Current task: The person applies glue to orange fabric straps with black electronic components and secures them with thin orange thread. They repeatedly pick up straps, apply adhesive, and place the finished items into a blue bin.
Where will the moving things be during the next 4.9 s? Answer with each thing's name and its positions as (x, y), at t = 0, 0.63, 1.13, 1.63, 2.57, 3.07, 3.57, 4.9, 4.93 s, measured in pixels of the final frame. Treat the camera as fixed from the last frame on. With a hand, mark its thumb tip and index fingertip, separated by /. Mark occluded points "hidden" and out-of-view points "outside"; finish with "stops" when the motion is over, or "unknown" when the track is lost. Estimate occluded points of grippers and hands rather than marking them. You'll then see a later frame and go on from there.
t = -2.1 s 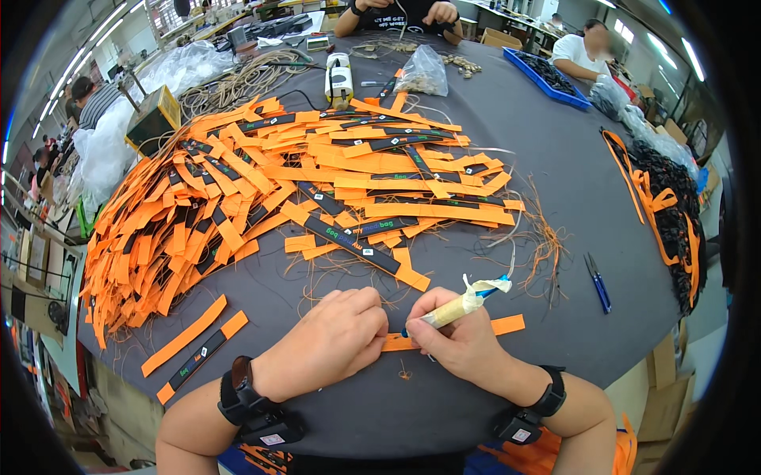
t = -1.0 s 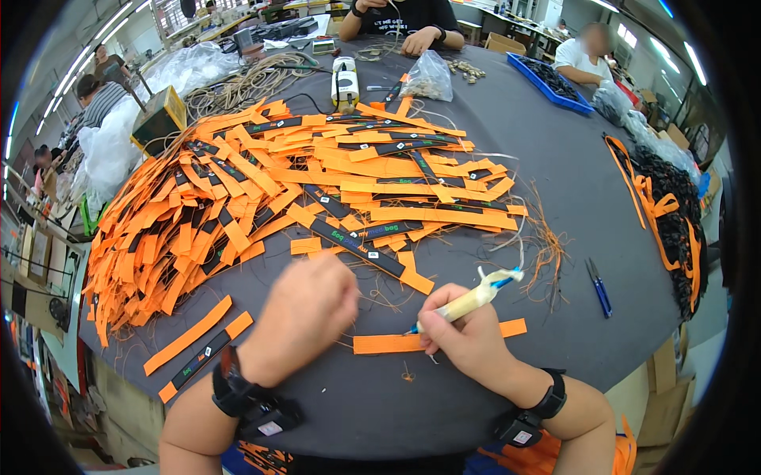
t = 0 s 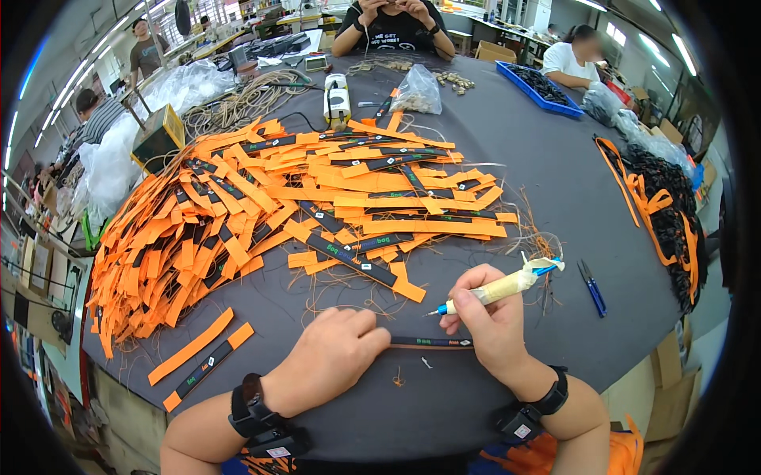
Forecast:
tape-wrapped blue pen tool: (496, 290) (448, 322) (445, 327) (442, 330) (448, 317) (447, 316) (444, 319) (567, 253) (566, 254)
orange strap with black label: (430, 342) (430, 350) (430, 350) (429, 350) (430, 348) (430, 347) (430, 347) (348, 344) (319, 339)
left hand: (377, 346)/(375, 342) (376, 358)/(379, 349) (376, 358)/(374, 351) (376, 358)/(374, 351) (372, 341)/(373, 329) (376, 346)/(370, 342) (379, 346)/(371, 341) (288, 370)/(297, 353) (256, 371)/(262, 356)
right hand: (454, 292)/(452, 293) (407, 341)/(410, 339) (403, 347)/(407, 342) (399, 347)/(405, 341) (405, 331)/(409, 332) (403, 331)/(408, 330) (400, 334)/(406, 331) (549, 239)/(538, 249) (544, 239)/(534, 249)

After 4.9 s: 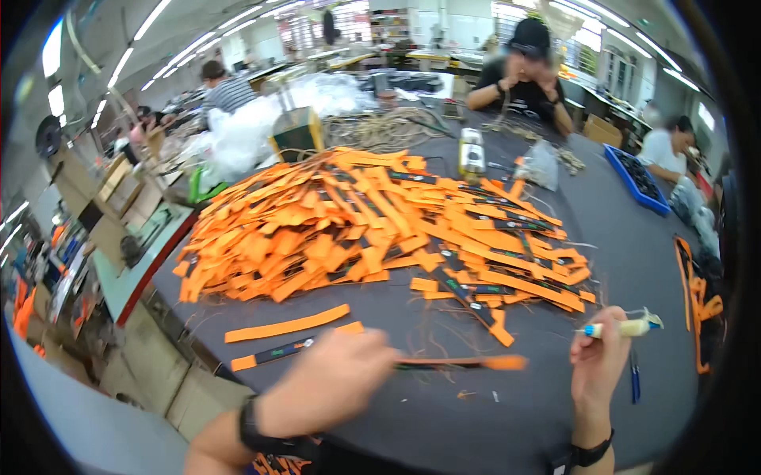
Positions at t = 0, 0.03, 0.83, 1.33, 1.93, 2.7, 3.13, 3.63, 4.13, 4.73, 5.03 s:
tape-wrapped blue pen tool: (622, 328) (620, 328) (612, 323) (610, 342) (537, 347) (521, 360) (519, 362) (528, 357) (522, 360) (517, 363) (516, 363)
orange strap with black label: (434, 363) (410, 354) (282, 307) stops
orange strap with black label: (466, 299) (466, 299) (466, 294) (513, 380) (510, 376) (501, 374) (501, 374) (503, 374) stops
left hand: (379, 371)/(394, 358) (348, 365)/(361, 353) (425, 285)/(435, 281) (484, 385)/(488, 372) (447, 361)/(451, 354) (457, 374)/(452, 368) (458, 373)/(454, 368) (447, 351)/(443, 344) (455, 391)/(450, 380) (457, 382)/(454, 376) (459, 381)/(454, 375)
right hand: (611, 313)/(602, 321) (608, 312)/(599, 320) (597, 311)/(589, 316) (585, 332)/(579, 333) (503, 348)/(502, 352) (483, 365)/(485, 367) (480, 367)/(484, 368) (489, 360)/(492, 362) (484, 367)/(486, 369) stops

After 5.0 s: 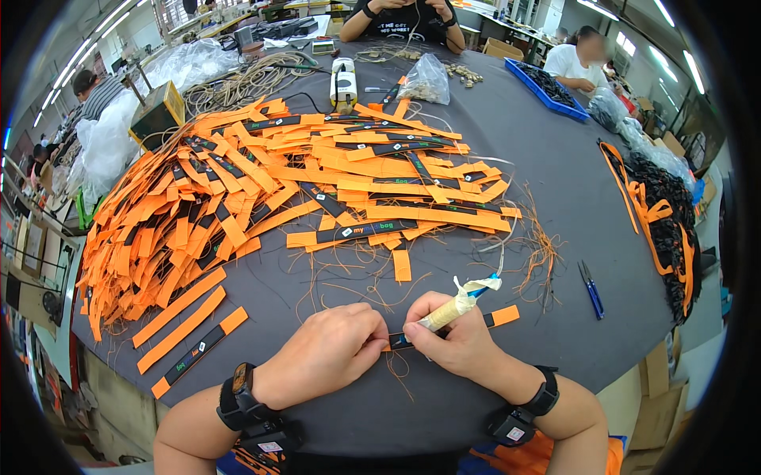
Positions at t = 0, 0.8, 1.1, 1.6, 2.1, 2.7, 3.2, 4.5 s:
tape-wrapped blue pen tool: (448, 311) (465, 290) (466, 288) (500, 277) (504, 281) (458, 293) (449, 300) (460, 292)
orange strap with black label: (435, 334) (435, 334) (434, 333) (427, 321) (430, 318) (440, 318) stops
left hand: (385, 345)/(377, 339) (323, 281)/(318, 271) (367, 342)/(362, 325) (375, 336)/(364, 321) (381, 337)/(378, 330) (380, 335)/(386, 323) (382, 334)/(378, 330) (376, 333)/(381, 319)
right hand: (405, 328)/(409, 328) (423, 303)/(423, 307) (424, 298)/(424, 302) (454, 280)/(455, 282) (454, 285)/(456, 286) (413, 306)/(417, 310) (407, 315)/(411, 318) (416, 304)/(421, 309)

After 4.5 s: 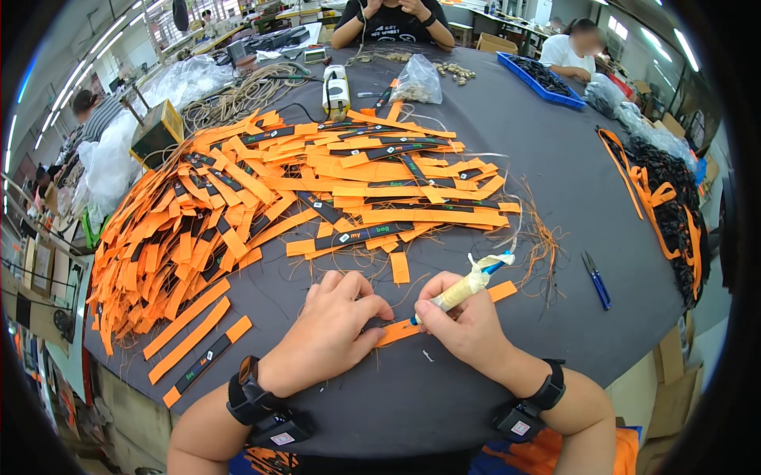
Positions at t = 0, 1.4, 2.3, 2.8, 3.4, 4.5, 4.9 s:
tape-wrapped blue pen tool: (459, 291) (448, 296) (569, 224) (569, 224) (554, 228) (533, 226) (530, 224)
orange strap with black label: (187, 318) (187, 318) (187, 318) (187, 318) (217, 335) (155, 334) (136, 351)
orange strap with black label: (440, 316) (440, 317) (442, 312) (204, 331) (220, 342) (155, 346) (136, 358)
small bunch of orange straps: (199, 350) (199, 350) (199, 350) (199, 350) (219, 346) (167, 340) (148, 349)
left hand: (378, 335)/(382, 321) (385, 330)/(376, 327) (434, 325)/(430, 317) (183, 350)/(186, 337) (217, 376)/(202, 352) (167, 349)/(154, 340) (153, 369)/(147, 361)
right hand: (415, 305)/(421, 310) (405, 311)/(411, 312) (550, 207)/(540, 214) (560, 200)/(547, 218) (540, 210)/(532, 229) (520, 213)/(513, 219) (515, 212)/(507, 216)

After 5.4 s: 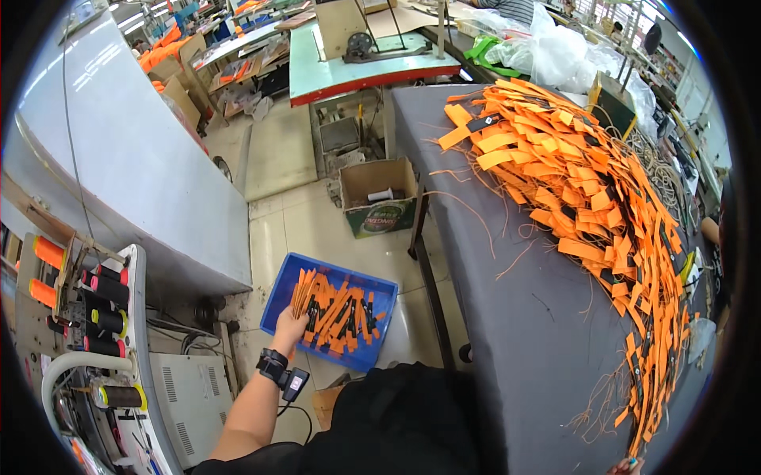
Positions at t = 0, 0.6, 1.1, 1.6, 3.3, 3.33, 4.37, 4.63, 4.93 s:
orange strap with black label: (641, 383) (641, 383) (641, 383) (631, 373) (591, 445) (591, 445) (581, 379) (588, 437) (590, 441)
left hand: (301, 315)/(297, 311) (280, 331)/(270, 327) (535, 386)/(584, 355) (617, 348)/(626, 338) (581, 401)/(597, 395) (581, 403)/(597, 395) (545, 427)/(551, 409) outside (567, 422)/(587, 418)

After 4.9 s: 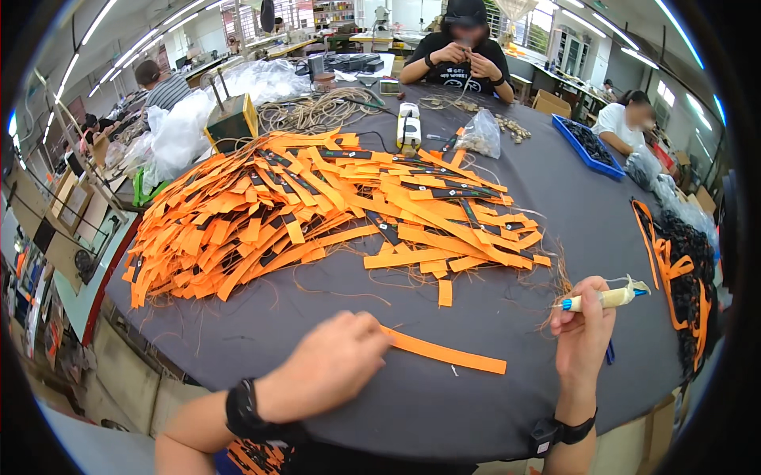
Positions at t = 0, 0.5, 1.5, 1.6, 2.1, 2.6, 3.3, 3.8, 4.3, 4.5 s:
tape-wrapped blue pen tool: (603, 299) (496, 304) (460, 321) stops
orange strap with black label: (432, 350) (437, 343) (449, 342) stops
left hand: (378, 370)/(393, 347) (393, 348)/(402, 328) (394, 344)/(391, 338) (394, 345)/(391, 338) (395, 342)/(392, 337) (392, 342)/(391, 336) (389, 343)/(388, 337) stops
right hand: (588, 283)/(579, 292) (464, 307)/(465, 312) (419, 329)/(423, 331) stops

